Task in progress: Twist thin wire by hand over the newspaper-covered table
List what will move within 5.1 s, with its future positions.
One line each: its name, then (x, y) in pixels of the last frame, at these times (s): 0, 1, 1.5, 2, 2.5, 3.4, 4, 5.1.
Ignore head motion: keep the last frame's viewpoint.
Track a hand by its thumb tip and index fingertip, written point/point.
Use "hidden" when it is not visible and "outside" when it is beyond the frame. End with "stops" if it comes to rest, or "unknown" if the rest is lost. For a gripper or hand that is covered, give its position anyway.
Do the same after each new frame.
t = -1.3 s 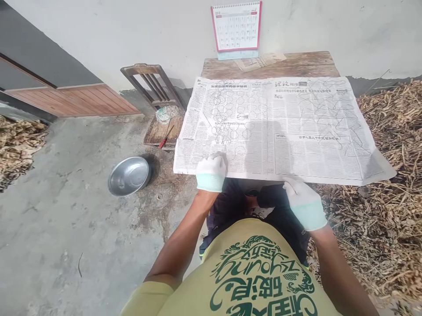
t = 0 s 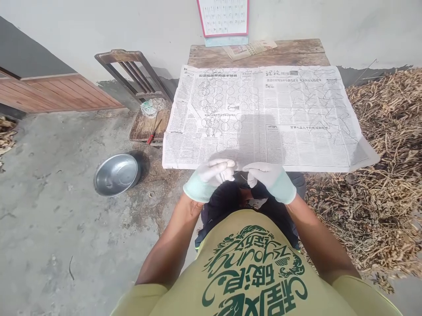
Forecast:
thin metal wire piece: (239, 172) (248, 174) (244, 178) (244, 184) (246, 180) (238, 182) (231, 174) (230, 175)
left hand: (229, 163)/(233, 165) (246, 176)/(249, 171) (243, 175)/(245, 180) (238, 174)/(240, 178) (236, 178)/(236, 186) (235, 183)/(237, 196) (237, 188)/(241, 196) (239, 185)/(244, 191)
right hand: (250, 171)/(244, 177) (246, 175)/(252, 191) (249, 180)/(242, 187) (250, 174)/(249, 183) (252, 169)/(250, 176) (249, 169)/(247, 176) (244, 169)/(244, 176) (247, 177)/(243, 182)

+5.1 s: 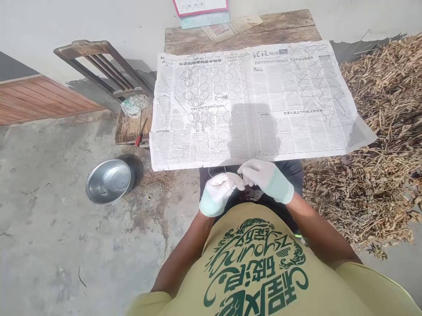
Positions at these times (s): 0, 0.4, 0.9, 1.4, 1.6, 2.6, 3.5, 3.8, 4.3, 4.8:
thin metal wire piece: (224, 170) (224, 166) (243, 169) (241, 169) (241, 170) (243, 176) (247, 173) (249, 175) stops
left hand: (234, 180)/(240, 186) (233, 180)/(237, 188) (237, 172)/(241, 172) (230, 165)/(234, 163) (231, 164)/(236, 165) unknown
right hand: (242, 170)/(239, 176) (239, 179)/(233, 174) (249, 170)/(249, 176) (251, 171)/(249, 180) (249, 172)/(248, 180) (243, 187)/(245, 190) (250, 180)/(253, 184) (255, 176)/(257, 181) (258, 173)/(259, 179) (260, 171)/(262, 178)

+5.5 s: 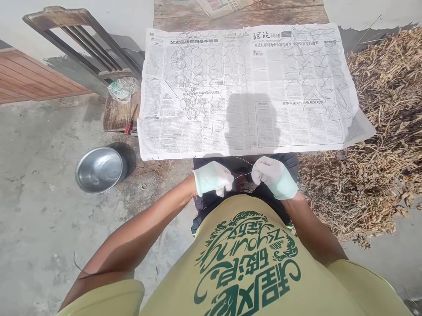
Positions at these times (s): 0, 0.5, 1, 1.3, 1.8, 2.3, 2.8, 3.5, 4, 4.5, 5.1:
thin metal wire piece: (247, 172) (247, 172) (249, 170) (248, 166) (245, 169) (245, 171) (234, 173) (240, 180) (229, 172) (236, 175) (238, 172)
left hand: (233, 183)/(231, 188) (233, 184)/(231, 188) (236, 171)/(232, 184) (224, 174)/(230, 165) (227, 171)/(231, 168) (225, 169)/(229, 171) (241, 176)/(238, 184) (238, 191)/(233, 202) (225, 178)/(227, 191) (225, 173)/(220, 193) (229, 166)/(234, 177)
right hand: (255, 167)/(256, 172) (256, 169)/(257, 175) (258, 162)/(261, 169) (260, 158)/(264, 169) (253, 162)/(256, 171) (251, 167)/(253, 174) (232, 175)/(240, 180) (251, 156)/(247, 167) (243, 167)/(237, 164) (246, 178)/(238, 182) (249, 176)/(242, 178)

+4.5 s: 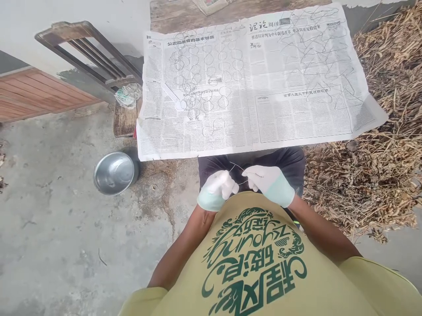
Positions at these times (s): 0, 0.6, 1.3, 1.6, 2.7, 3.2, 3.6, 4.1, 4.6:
thin metal wire piece: (239, 172) (241, 169) (242, 164) (243, 163) (315, 130) (309, 95) (314, 86) hidden hidden
left hand: (228, 171)/(223, 190) (231, 163)/(237, 174) (236, 177)/(240, 179) (237, 177)/(241, 179) (235, 179)/(239, 165) (238, 182)/(241, 173) (236, 180)/(240, 172) (209, 140)/(210, 133) (208, 131)/(210, 123)
right hand: (249, 174)/(242, 179) (253, 172)/(246, 175) (254, 169)/(247, 172) (256, 169)/(248, 171) (317, 131)/(311, 141) (311, 97)/(308, 108) (311, 90)/(311, 99) (281, 126)/(286, 142) (260, 138)/(264, 152)

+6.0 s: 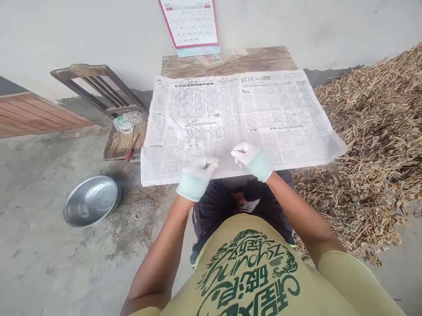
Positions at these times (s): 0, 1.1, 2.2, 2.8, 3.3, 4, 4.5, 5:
thin metal wire piece: (223, 160) (230, 180) (235, 187) (235, 194) (234, 196) (235, 190) (232, 185) (235, 182)
left hand: (216, 162)/(219, 163) (234, 171)/(232, 177) (231, 171)/(236, 173) (229, 177)/(239, 174) (228, 181)/(238, 180) (224, 176)/(231, 170) (218, 174)/(224, 169) (229, 176)/(228, 175)
right hand: (232, 151)/(232, 158) (237, 168)/(232, 168) (240, 172)/(236, 174) (242, 176)/(237, 178) (243, 182)/(238, 186) (240, 177)/(235, 176) (242, 173)/(238, 169) (243, 179)/(237, 181)

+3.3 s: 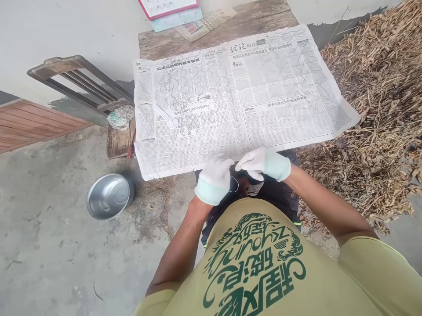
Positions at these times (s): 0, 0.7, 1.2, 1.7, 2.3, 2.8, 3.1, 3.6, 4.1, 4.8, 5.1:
thin metal wire piece: (234, 182) (235, 176) (230, 171) (233, 168) (239, 168) (236, 177) (238, 182) (238, 180) (240, 184) (243, 193) (245, 182)
left hand: (226, 167)/(237, 165) (222, 163)/(228, 156) (216, 162)/(221, 156) (225, 162)/(226, 161) (229, 169)/(228, 177) (224, 173)/(223, 180) (227, 176)/(225, 186) (225, 175)/(223, 185) (226, 177)/(225, 188) (234, 184)/(232, 192) (231, 179)/(231, 187)
right hand: (241, 167)/(237, 172) (238, 162)/(233, 162) (240, 158)/(236, 154) (241, 164)/(236, 167) (245, 160)/(239, 167) (251, 171)/(242, 176) (253, 173)/(244, 179) (255, 171)/(249, 179) (257, 175)/(252, 185) (267, 187)/(266, 197) (261, 173)/(251, 176)

